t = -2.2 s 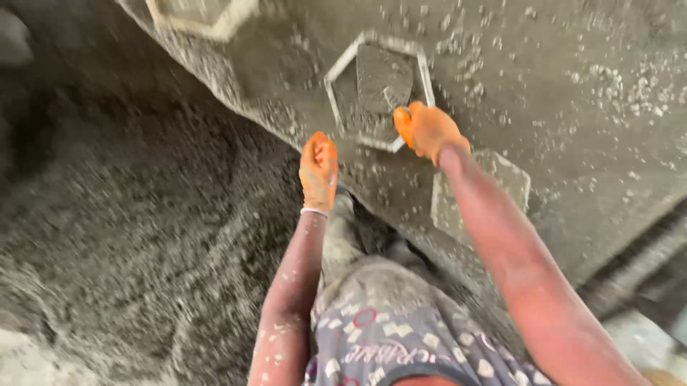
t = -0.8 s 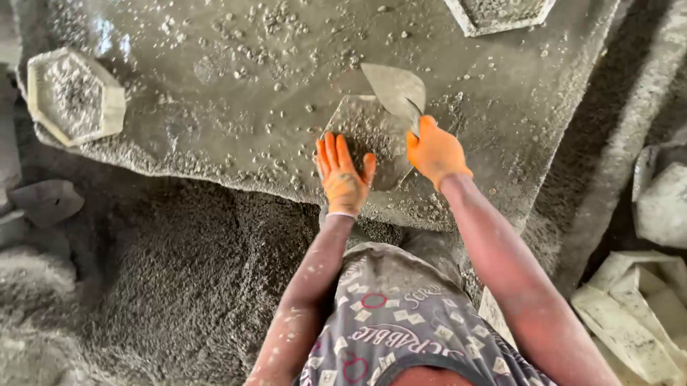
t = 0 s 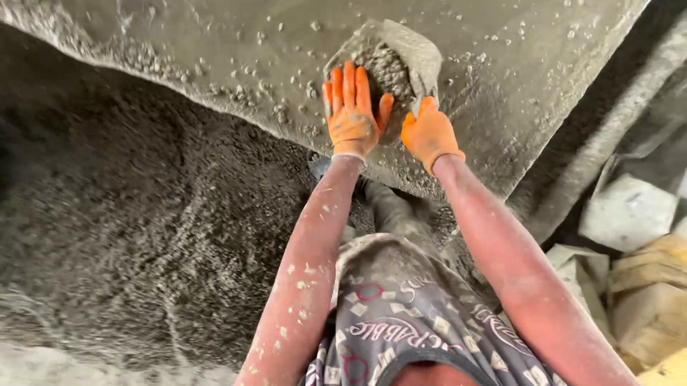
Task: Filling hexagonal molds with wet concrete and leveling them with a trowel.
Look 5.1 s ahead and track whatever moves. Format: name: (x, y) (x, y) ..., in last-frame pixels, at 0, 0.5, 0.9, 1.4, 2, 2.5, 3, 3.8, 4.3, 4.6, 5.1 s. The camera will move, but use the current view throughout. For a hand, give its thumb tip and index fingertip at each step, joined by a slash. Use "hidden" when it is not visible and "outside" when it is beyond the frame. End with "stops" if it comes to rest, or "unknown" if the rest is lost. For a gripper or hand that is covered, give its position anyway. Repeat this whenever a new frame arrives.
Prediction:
metal trowel: (416, 64) (397, 100) (320, 140) (331, 143) (345, 147) (350, 126) (314, 120) (394, 114) (389, 113) (391, 108) (324, 150)
left hand: (387, 95)/(358, 67) (389, 100)/(363, 70) (316, 145)/(287, 127) (243, 336)/(255, 346) (266, 248)/(257, 245) (275, 249)/(267, 248) (266, 239)/(255, 235) (247, 205)/(237, 202) (258, 200)/(247, 193) stops
right hand: (411, 117)/(426, 111) (390, 146)/(399, 142) (335, 189)/(345, 182) (301, 209)/(308, 199) (367, 179)/(376, 160) (379, 164)/(386, 148) (346, 149)/(353, 142) (389, 158)/(403, 155) (382, 154)/(392, 157) (378, 157)/(386, 154) (326, 181)/(332, 197)

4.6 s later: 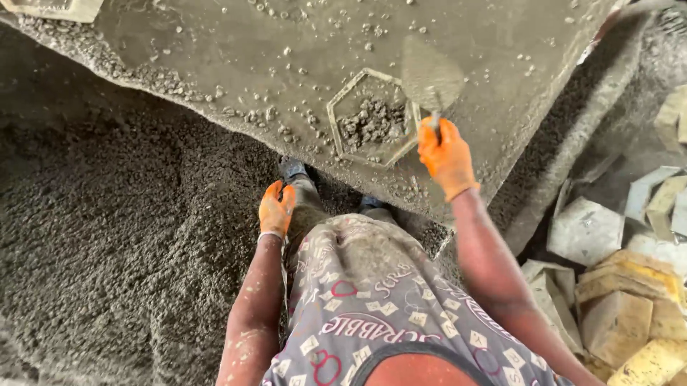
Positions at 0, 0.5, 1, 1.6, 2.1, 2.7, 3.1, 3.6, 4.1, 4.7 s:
metal trowel: (433, 83) (366, 126) (372, 114) (364, 120) (452, 173) (406, 165) (404, 182) (419, 154) (459, 157) (391, 69)
hexagonal plastic mold: (374, 118) (374, 118) (374, 118) (356, 112) (401, 67) (541, 29) stops
hexagonal plastic mold: (52, 5) (52, 5) (52, 5) (52, 5) (52, 5) (52, 5) outside (254, 37) (384, 129) (345, 107)
left hand: (291, 188)/(278, 182) (287, 188)/(276, 181) (291, 177)/(282, 168) (320, 144)/(313, 144) (381, 104)/(370, 114) (110, 1)/(128, 22) outside (274, 92)/(286, 107) (399, 187)/(393, 177) (371, 111)/(349, 85)
right hand: (420, 130)/(425, 129) (369, 156)/(372, 174) (376, 152)/(383, 165) (381, 152)/(385, 168) (433, 214)/(432, 204) (395, 196)/(398, 199) (388, 197)/(394, 208) (414, 191)/(412, 198) (455, 191)/(446, 195) (387, 109)/(392, 122)

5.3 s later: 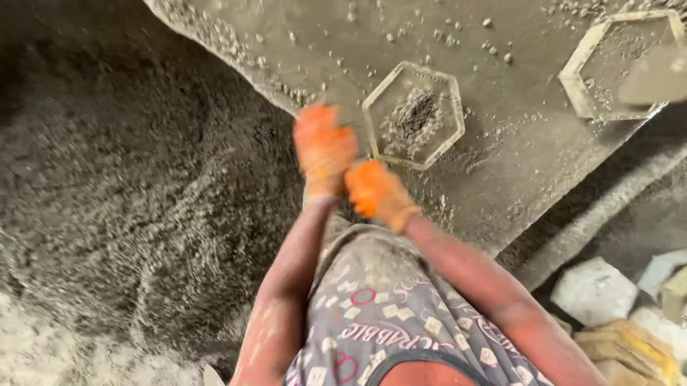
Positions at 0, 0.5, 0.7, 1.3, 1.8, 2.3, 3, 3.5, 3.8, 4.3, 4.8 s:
metal trowel: (441, 103) (416, 115) (462, 133) (505, 222) (508, 230) (503, 234) (503, 222) (445, 175) (433, 169) (494, 57) outside
hexagonal plastic mold: (413, 116) (413, 116) (413, 116) (437, 112) (575, 87) (600, 117) (600, 117) (600, 117) (600, 117) (600, 117) hidden
left hand: (341, 131)/(334, 119) (217, 219)/(209, 214) (303, 170)/(293, 160) (385, 121)/(373, 116) (493, 91)/(482, 87) (408, 181)/(411, 175) (319, 194)/(317, 184) (333, 189)/(330, 177) (330, 173)/(325, 166) (306, 93)/(290, 81) outside
right hand: (367, 174)/(358, 184) (426, 149)/(415, 157) (464, 166)/(463, 182) (476, 246)/(473, 244) (479, 249)/(472, 254) (473, 252)/(465, 257) (473, 248)/(471, 254) (430, 213)/(435, 208) (427, 206)/(431, 199) (467, 115)/(464, 130) outside

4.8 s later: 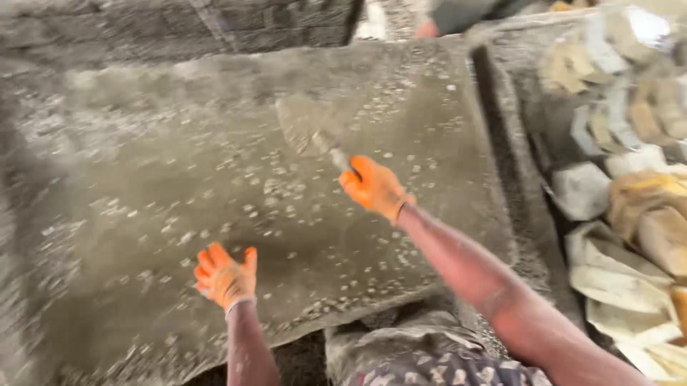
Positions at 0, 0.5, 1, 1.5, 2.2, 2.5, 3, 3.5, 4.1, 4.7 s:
metal trowel: (311, 131) outside outside outside (327, 132) (414, 193) (454, 148) (457, 58) (454, 73) (492, 87)
left hand: (249, 250)/(210, 245) (253, 216)/(214, 204) (246, 211)/(208, 199) (240, 212)/(202, 201) (256, 224)/(208, 210) (255, 247)/(210, 236) (368, 304)/(329, 297) (384, 299)/(342, 293) (388, 295)/(347, 286) (387, 292)/(347, 285)
right hand: (347, 180)/(353, 180) outside outside outside (353, 165)/(357, 164) (427, 228)/(426, 226) (469, 187)/(472, 184) (464, 101)/(469, 93) (457, 111)/(458, 99) (484, 128)/(488, 119)

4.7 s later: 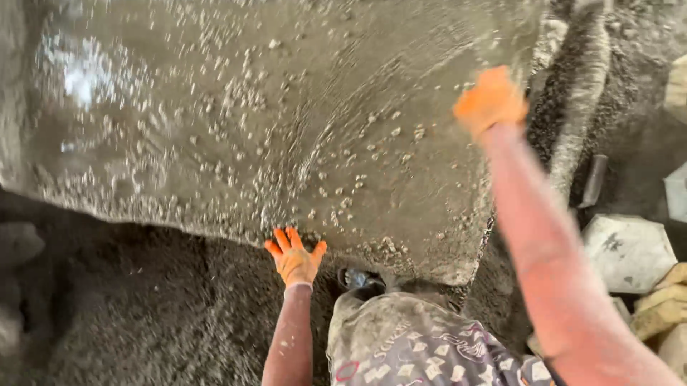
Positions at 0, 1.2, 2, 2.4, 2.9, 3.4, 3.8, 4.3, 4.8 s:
metal trowel: (492, 51) (385, 191) (298, 343) (446, 208) (347, 385) (432, 220) (401, 107) (245, 252) (300, 215)
left hand: (325, 246)/(288, 228) (358, 379)/(357, 385) (376, 362)/(369, 355) (394, 377)/(389, 372) (398, 384)/(394, 380) (385, 364)/(382, 361) (358, 344)/(355, 342) (356, 315)/(353, 314) (351, 329)/(348, 328)
right hand: (467, 101)/(477, 91) (399, 241)/(400, 239) (353, 356)/(353, 352) (457, 260)/(462, 260) outside/(392, 384) (446, 248)/(446, 248) (418, 139)/(420, 137) (280, 266)/(283, 258) (336, 240)/(335, 238)

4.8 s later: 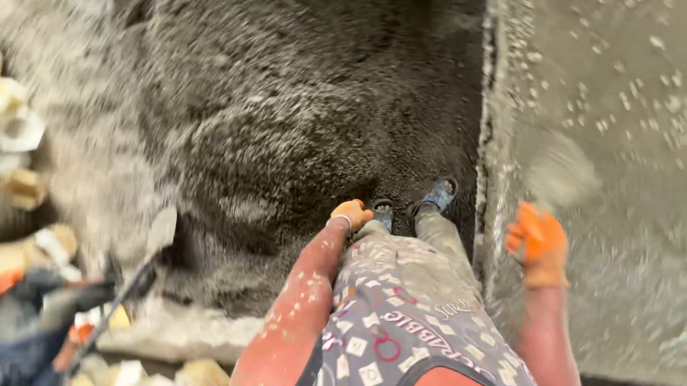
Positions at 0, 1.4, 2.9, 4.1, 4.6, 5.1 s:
metal trowel: (556, 175) (472, 205) outside outside outside (514, 107)
left hand: (373, 211)/(363, 203) (377, 260)/(369, 251) (408, 253)/(398, 240) (379, 216)/(371, 210) (414, 212)/(401, 202) (425, 194)/(418, 186)
right hand: (524, 215)/(519, 211) (462, 260)/(469, 249) outside (683, 261)/(674, 272) outside (498, 168)/(498, 169)

